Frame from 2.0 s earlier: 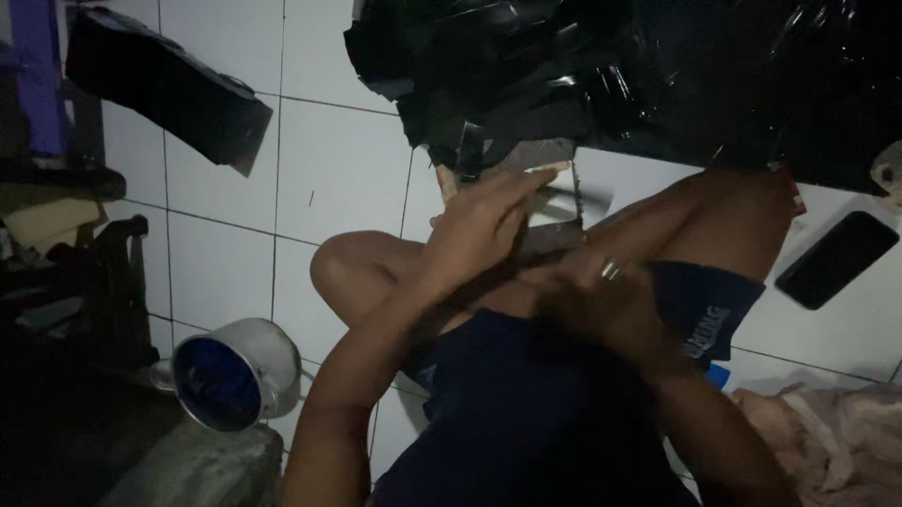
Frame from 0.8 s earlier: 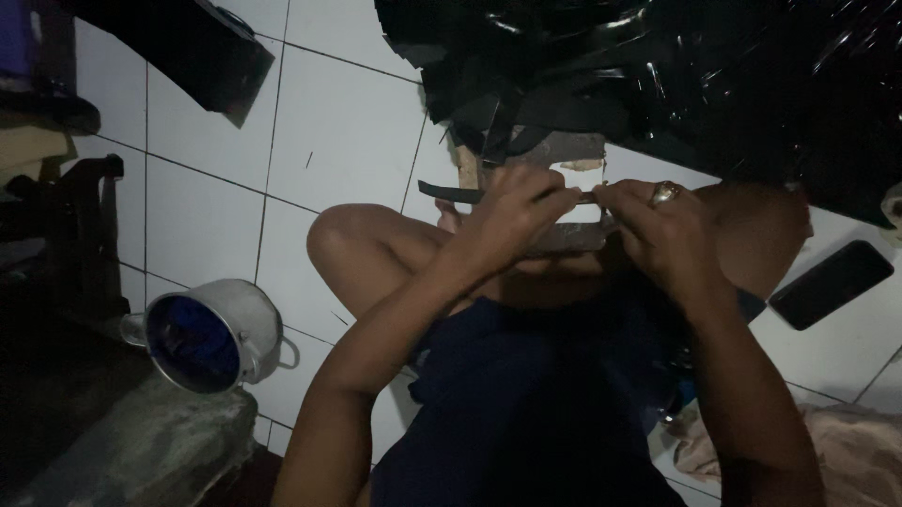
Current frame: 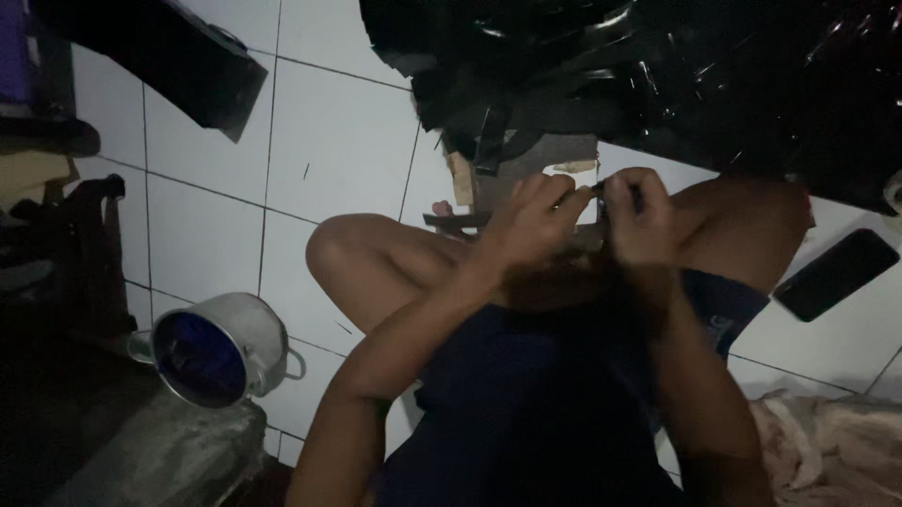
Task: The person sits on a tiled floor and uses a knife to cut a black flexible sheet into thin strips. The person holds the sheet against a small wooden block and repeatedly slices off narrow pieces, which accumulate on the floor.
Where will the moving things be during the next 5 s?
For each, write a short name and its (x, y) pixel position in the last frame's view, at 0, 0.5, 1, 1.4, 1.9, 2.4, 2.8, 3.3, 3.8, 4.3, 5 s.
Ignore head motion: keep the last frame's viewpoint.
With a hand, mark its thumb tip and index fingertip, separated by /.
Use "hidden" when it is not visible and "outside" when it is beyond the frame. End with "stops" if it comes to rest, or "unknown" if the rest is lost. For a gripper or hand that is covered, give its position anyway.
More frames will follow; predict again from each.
black plastic strip: (510, 214) (545, 212) (573, 204) (590, 203) (597, 200) (599, 201) (600, 199) (603, 191) (638, 171) hidden hidden
left hand: (564, 219)/(587, 192) (547, 221)/(573, 202) (557, 220)/(584, 199) (571, 265)/(588, 204) (575, 264)/(589, 205) (577, 256)/(594, 202) (567, 218)/(596, 199) (584, 212)/(600, 196) (589, 218)/(616, 192) (593, 218)/(618, 193) (525, 22)/outside
right hand: (619, 180)/(613, 184) (613, 172)/(609, 189) (621, 163)/(612, 181) (626, 153)/(623, 168) (628, 145)/(624, 162) (625, 143)/(628, 158) (627, 142)/(624, 159) (640, 140)/(637, 149) (797, 93)/(801, 82) (767, 56)/(772, 50) (690, 140)/(690, 135)

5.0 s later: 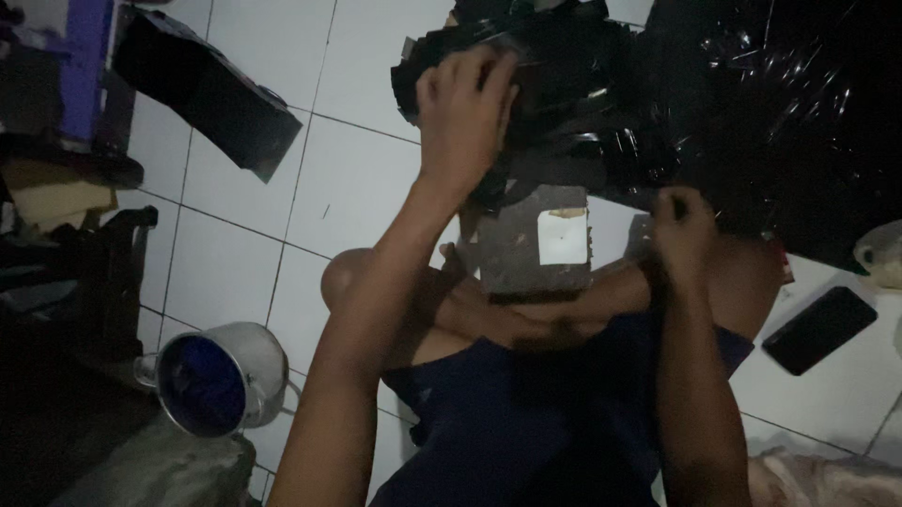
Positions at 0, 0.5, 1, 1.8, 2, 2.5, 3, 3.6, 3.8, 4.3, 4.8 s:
black plastic strip: hidden hidden (536, 252) (510, 254) (511, 252) (534, 254) (565, 244) (572, 247) (577, 244) (580, 235) (586, 225)
left hand: (511, 89)/(511, 51) (504, 192)/(519, 172) (529, 268)/(530, 247) (537, 269)/(550, 251) (543, 278)/(552, 252) (541, 261)/(558, 242) (533, 259)/(556, 244) (541, 256)/(562, 243) (542, 255)/(565, 242) (549, 253)/(566, 239) (555, 253)/(572, 236)
right hand: (663, 196)/(664, 192) (652, 203)/(651, 200) (569, 256)/(567, 235) (596, 275)/(567, 248) (596, 262)/(583, 236) (583, 224)/(582, 237) (596, 212)/(592, 230) (604, 205)/(602, 216) (606, 199)/(606, 212) (610, 194)/(611, 204) (618, 193)/(615, 202)

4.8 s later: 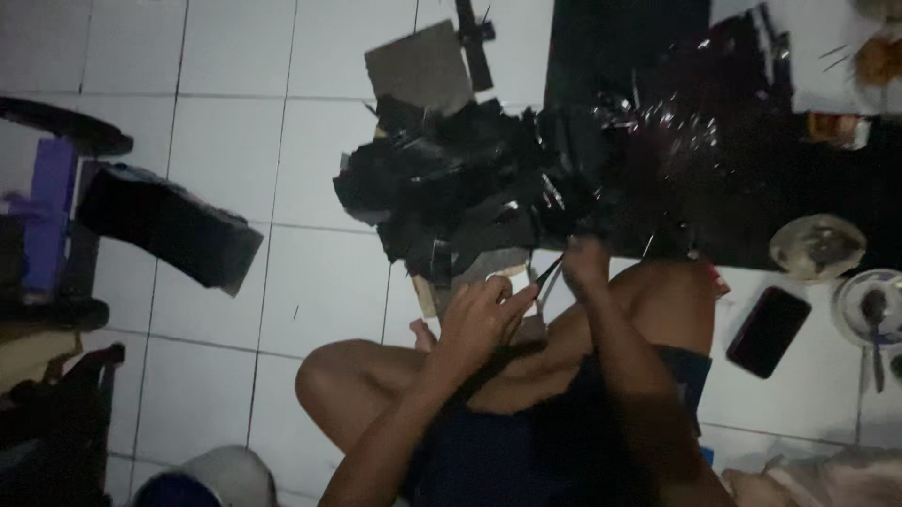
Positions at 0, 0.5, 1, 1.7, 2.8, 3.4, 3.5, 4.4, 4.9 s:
black plastic strip: (547, 273) (562, 259) hidden hidden hidden hidden hidden hidden hidden
black plastic strip: hidden hidden hidden (453, 313) (466, 329) (505, 318) (509, 320) (541, 306) (548, 304)
left hand: (522, 308)/(534, 289) (523, 299)/(528, 282) (522, 275)/(529, 242) (505, 315)/(510, 296) (520, 346)/(523, 306) (502, 325)/(517, 310) (505, 326)/(521, 309) (510, 325)/(521, 311) (520, 329)/(524, 310)
right hand: (571, 238)/(571, 246) (692, 189)/(688, 195) (510, 413)/(507, 392) (524, 309)/(517, 294) (541, 283)/(546, 289) (550, 278)/(550, 292) (552, 276)/(552, 291) (559, 259)/(561, 272) (565, 250)/(572, 260)

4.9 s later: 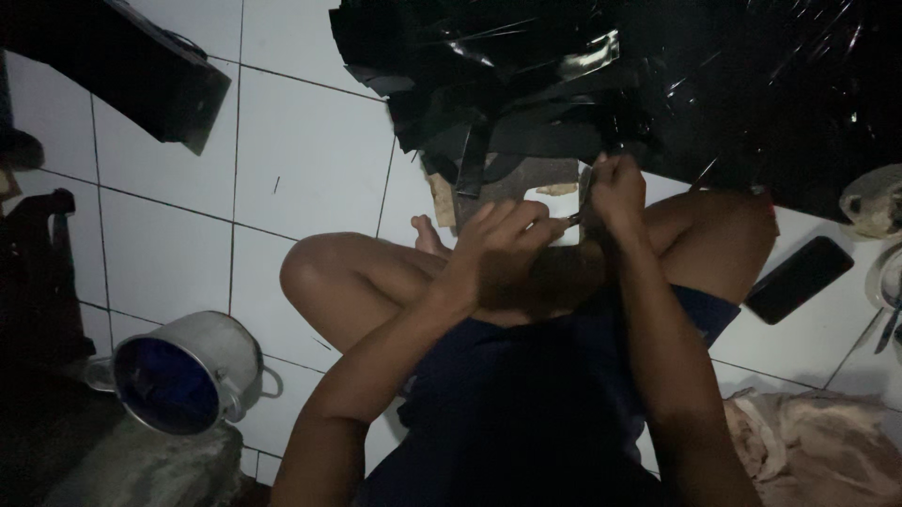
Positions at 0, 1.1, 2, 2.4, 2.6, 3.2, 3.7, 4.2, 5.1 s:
black plastic strip: (576, 218) (587, 199) hidden hidden hidden hidden hidden hidden hidden
left hand: (552, 246)/(562, 225) (560, 251)/(576, 220) (549, 242)/(567, 211) (547, 237)/(564, 209) (544, 237)/(561, 211) (539, 240)/(556, 216) (504, 75)/(502, 26) (511, 71)/(517, 27) (475, 88)/(478, 40)
right hand: (602, 156)/(604, 170) (626, 147)/(629, 157) (763, 147)/(762, 148) (738, 249)/(730, 252) (710, 288)/(701, 290) (693, 347)/(700, 341) (697, 241)/(715, 236) (702, 236)/(718, 223) outside

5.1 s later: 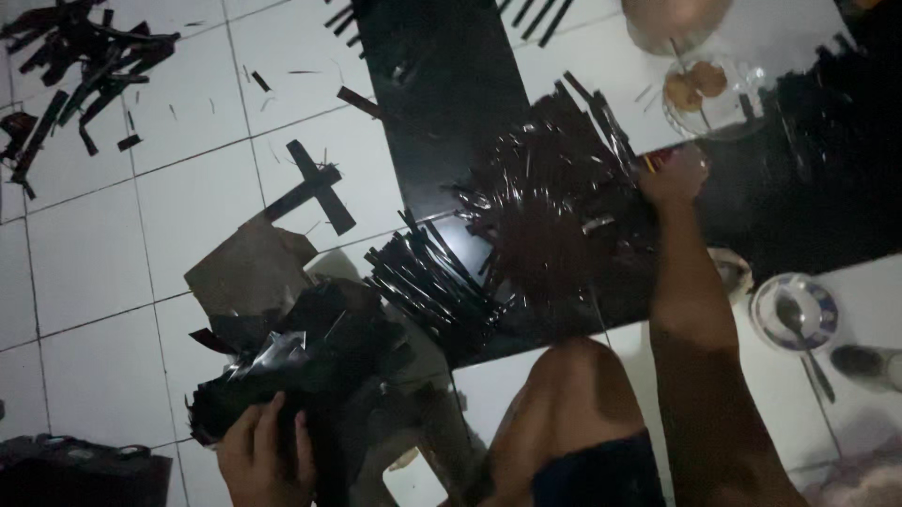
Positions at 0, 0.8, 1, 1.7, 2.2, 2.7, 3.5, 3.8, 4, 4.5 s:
small orange-brown packet: (657, 162) (737, 456) outside outside stops
left hand: (298, 422)/(278, 396) (282, 463)/(257, 441) (275, 472)/(251, 450) outside outside outside outside outside outside outside
right hand: (627, 169)/(697, 137) (699, 472)/(713, 426) outside (635, 487)/(662, 447) outside/(394, 490) outside/(377, 505) (437, 502)/(399, 494) (412, 474)/(421, 472) (406, 476)/(416, 477) (423, 457)/(427, 462)

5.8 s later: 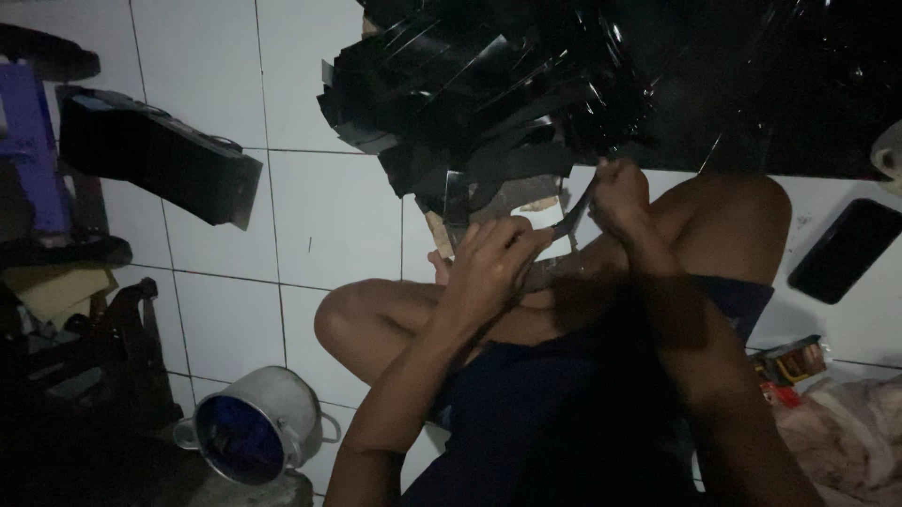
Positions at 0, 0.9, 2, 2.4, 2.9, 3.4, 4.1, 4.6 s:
black plastic strip: (571, 220) (591, 194) hidden hidden hidden hidden hidden hidden
black plastic strip: hidden hidden (460, 244) (454, 248) (451, 252) (462, 252) (494, 267) (531, 247)
left hand: (538, 244)/(549, 232) (541, 251)/(552, 232) (482, 259)/(490, 232) (527, 248)/(525, 226) (526, 254)/(529, 237) (526, 269)/(534, 243) (513, 270)/(530, 249) (517, 274)/(532, 247)
right hand: (601, 163)/(600, 177) (709, 93)/(710, 103) (549, 236)/(541, 217) (543, 238)/(534, 221) (552, 243)/(539, 232) (587, 249)/(554, 229) (569, 211)/(571, 227) (577, 196)/(578, 213)

